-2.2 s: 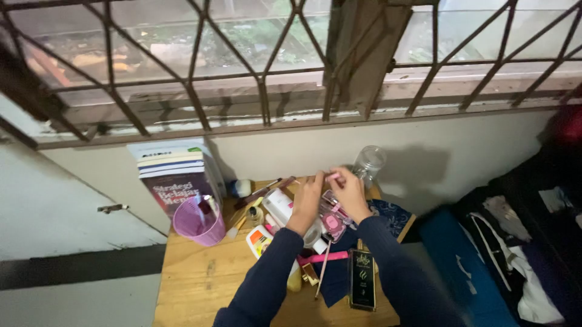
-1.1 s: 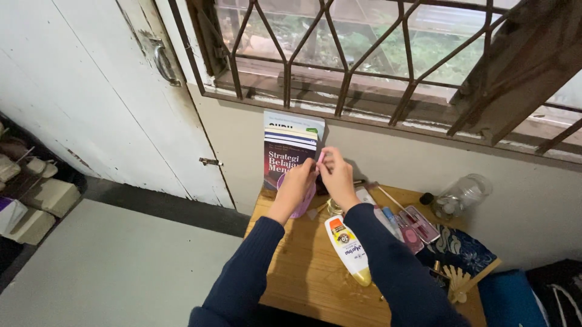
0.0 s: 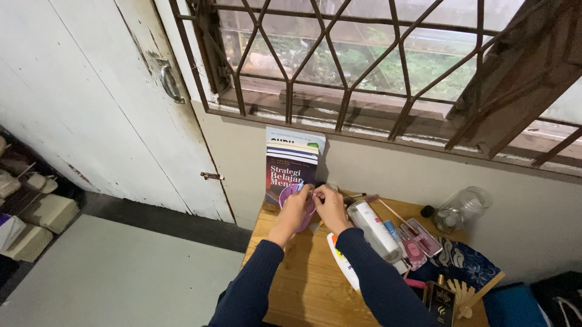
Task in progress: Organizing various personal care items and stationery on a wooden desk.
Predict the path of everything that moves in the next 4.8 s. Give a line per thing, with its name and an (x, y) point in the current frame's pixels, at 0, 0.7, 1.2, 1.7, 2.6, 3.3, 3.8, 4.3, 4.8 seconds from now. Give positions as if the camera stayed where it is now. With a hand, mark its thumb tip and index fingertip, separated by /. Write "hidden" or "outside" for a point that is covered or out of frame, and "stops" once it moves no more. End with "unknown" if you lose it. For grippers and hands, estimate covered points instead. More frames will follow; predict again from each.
small black cosmetic jar: hidden hidden hidden hidden hidden (424, 259) (429, 255) (405, 221) (342, 182)
left hand: (313, 204)/(313, 188) (314, 197)/(314, 185) (317, 195)/(321, 181) (364, 197)/(370, 185) (421, 239)/(425, 226) (426, 255)/(432, 245) (431, 258)/(443, 246) (409, 227)/(415, 214) (343, 191)/(349, 177)
right hand: (314, 195)/(316, 193) (316, 194)/(318, 190) (322, 191)/(325, 187) (367, 192)/(368, 189) (441, 232)/(442, 225) (438, 260)/(443, 255) (442, 258)/(442, 255) (420, 216)/(419, 211) (352, 181)/(350, 176)

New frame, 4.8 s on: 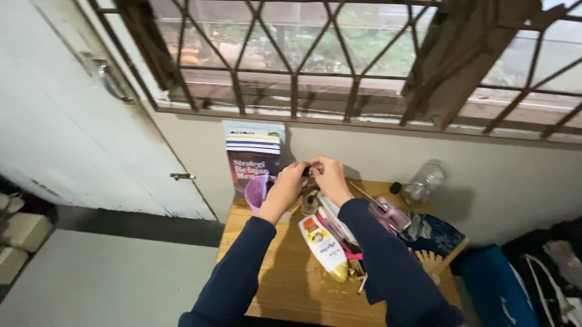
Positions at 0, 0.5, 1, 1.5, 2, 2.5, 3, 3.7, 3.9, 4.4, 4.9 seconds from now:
small black cosmetic jar: (307, 170) (260, 185) hidden hidden hidden hidden (259, 210) stops
thin peach makeup brush: (364, 193) (364, 193) (364, 193) (364, 193) (364, 193) (364, 193) (364, 193) (360, 189) (362, 188) (367, 185) (345, 171)
left hand: (304, 179)/(308, 164) (256, 194)/(255, 180) (242, 200)/(244, 193) (245, 198)/(245, 184) (266, 186)/(266, 173) (329, 191)/(335, 175) (367, 201)/(367, 190) (364, 209)/(369, 201) (364, 209)/(370, 201) (370, 201)/(379, 187) (363, 174)/(364, 159)
right hand: (313, 168)/(311, 163) (261, 184)/(259, 178) (253, 197)/(251, 195) (256, 194)/(253, 190) (275, 182)/(273, 176) (342, 184)/(342, 178) (385, 198)/(384, 190) (379, 205)/(377, 198) (383, 205)/(377, 198) (386, 194)/(384, 187) (370, 155)/(375, 143)

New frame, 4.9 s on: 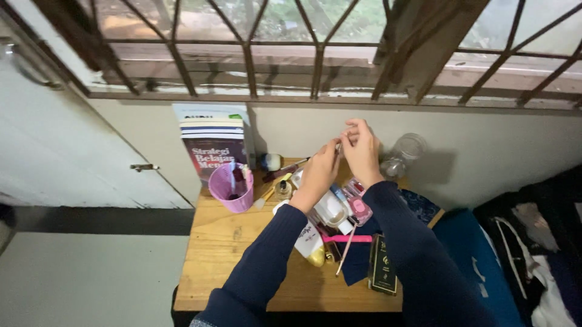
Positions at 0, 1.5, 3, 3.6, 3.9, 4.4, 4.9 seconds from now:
thin peach makeup brush: (318, 153) hidden (242, 180) stops
thin pink makeup pencil: (346, 249) (346, 249) (346, 249) (346, 249) (344, 256) (349, 250) (350, 211)
left hand: (337, 156)/(337, 139) (239, 180)/(233, 170) (315, 191)/(315, 172) (335, 222)/(340, 213) (345, 219)/(349, 208) (348, 220)/(349, 212) (343, 215)/(351, 208)
right hand: (344, 135)/(348, 122) (240, 175)/(239, 170) (329, 187)/(328, 175) (353, 227)/(349, 216) (350, 227)/(349, 220) (355, 224)/(351, 217) (356, 182)/(351, 177)

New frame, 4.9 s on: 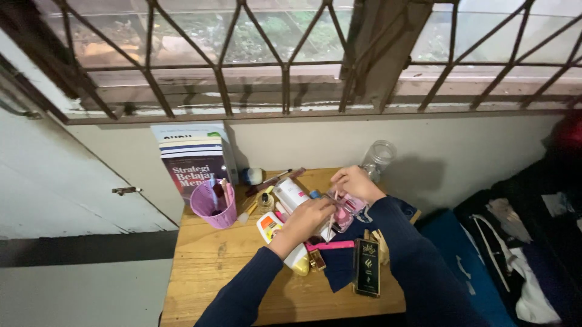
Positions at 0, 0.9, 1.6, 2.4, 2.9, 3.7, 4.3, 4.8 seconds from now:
thin pink makeup pencil: (333, 213) (259, 177) (208, 186) (215, 195) hidden hidden hidden hidden
left hand: (326, 218)/(334, 210) (257, 177)/(260, 168) (211, 177)/(209, 171) (216, 190)/(215, 186) (221, 190)/(221, 182) (289, 201)/(289, 185) (309, 230)/(312, 202) (327, 236)/(322, 200)
right hand: (338, 186)/(333, 182) (273, 161)/(266, 155) (213, 163)/(211, 159) (226, 187)/(225, 183) (232, 181)/(233, 174) (308, 184)/(309, 175) (313, 214)/(315, 199) (333, 219)/(324, 197)

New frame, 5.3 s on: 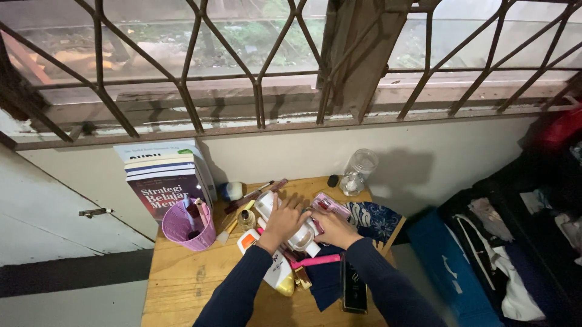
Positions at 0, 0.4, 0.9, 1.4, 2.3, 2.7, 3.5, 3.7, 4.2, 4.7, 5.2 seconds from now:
white tube with blue cap: (309, 213) (312, 215) (306, 200) (274, 170) (194, 206) (196, 216) hidden hidden hidden (201, 223) (201, 223)
left hand: (309, 212)/(301, 205) (306, 212)/(305, 203) (306, 212)/(305, 192) (274, 178)/(270, 164) (190, 210)/(184, 199) (196, 221)/(191, 206) (197, 221)/(193, 209) (196, 223)/(192, 210) (191, 217)/(191, 209) (235, 207)/(233, 197) (299, 212)/(299, 196)
right hand: (316, 239)/(309, 211) (318, 221)/(310, 211) (308, 201)/(302, 192) (271, 168)/(275, 162) (186, 208)/(186, 203) (192, 217)/(193, 212) (198, 219)/(196, 214) (198, 220)/(197, 215) (199, 212)/(201, 207) (255, 194)/(257, 190) (318, 194)/(320, 188)

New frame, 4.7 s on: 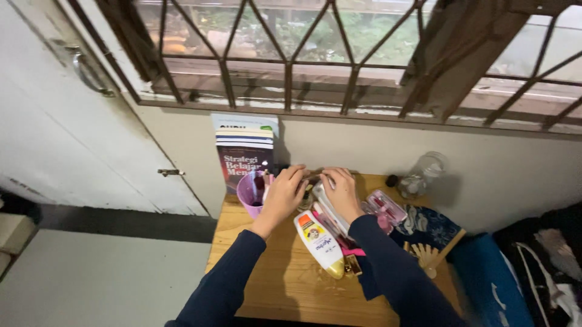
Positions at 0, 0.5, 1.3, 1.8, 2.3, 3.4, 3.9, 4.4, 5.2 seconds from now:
pink translucent compact: (385, 221) (385, 221) (385, 214) (386, 214) (381, 197) (270, 177) (247, 181) (250, 189) hidden
left hand: (306, 182)/(306, 173) (361, 201)/(363, 185) (378, 232)/(384, 197) (380, 230)/(384, 196) (379, 212)/(378, 177) (275, 183)/(268, 172) (253, 182)/(247, 170) (248, 189)/(245, 185) (243, 192)/(246, 184)
right hand: (323, 176)/(325, 172) (381, 187)/(383, 182) (386, 217)/(384, 207) (387, 218)/(385, 208) (381, 200)/(379, 190) (281, 181)/(275, 171) (259, 184)/(254, 175) (256, 191)/(255, 184) (258, 192)/(256, 187)

